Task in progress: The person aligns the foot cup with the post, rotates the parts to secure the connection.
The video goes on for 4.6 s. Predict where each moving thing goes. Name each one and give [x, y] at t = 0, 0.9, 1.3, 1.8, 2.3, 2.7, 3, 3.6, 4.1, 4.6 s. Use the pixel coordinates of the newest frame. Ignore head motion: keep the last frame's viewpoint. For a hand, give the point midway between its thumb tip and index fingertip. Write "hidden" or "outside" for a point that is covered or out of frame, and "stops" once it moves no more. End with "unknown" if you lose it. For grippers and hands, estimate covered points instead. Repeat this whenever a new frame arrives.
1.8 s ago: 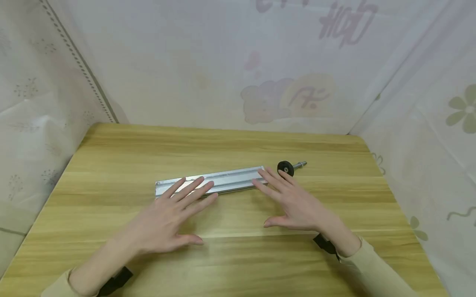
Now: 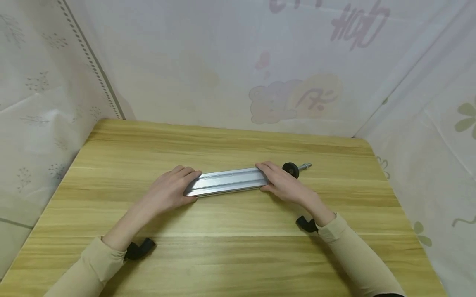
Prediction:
silver aluminum post: [218, 183] [243, 161] [246, 151] [241, 151] [241, 161] [241, 167] [242, 161] [246, 146] stops
left hand: [191, 186] [200, 174] [213, 179] [222, 183] [230, 186] [229, 189] [229, 184] [230, 170] [231, 163] [240, 138]
right hand: [252, 176] [280, 138] [273, 115] [252, 113] [240, 126] [240, 134] [243, 128] [247, 107] stops

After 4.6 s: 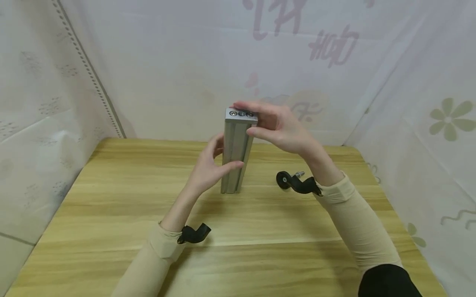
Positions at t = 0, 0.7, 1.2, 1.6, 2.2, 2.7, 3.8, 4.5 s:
black foot cup with threaded stem: [286, 178] [286, 178] [286, 178] [286, 178] [286, 178] [284, 179] [292, 158] [302, 111]
right hand: [237, 119] [243, 114] [271, 123] [277, 146] [278, 176] [278, 181] [285, 160] [295, 112]

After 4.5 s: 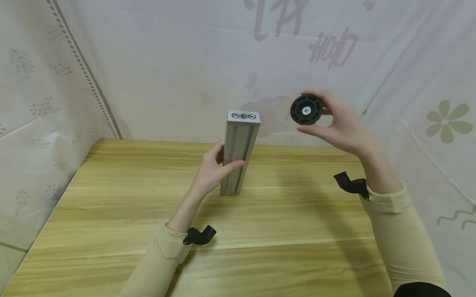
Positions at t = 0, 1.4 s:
black foot cup with threaded stem: [306, 111] [269, 46]
right hand: [296, 111] [259, 36]

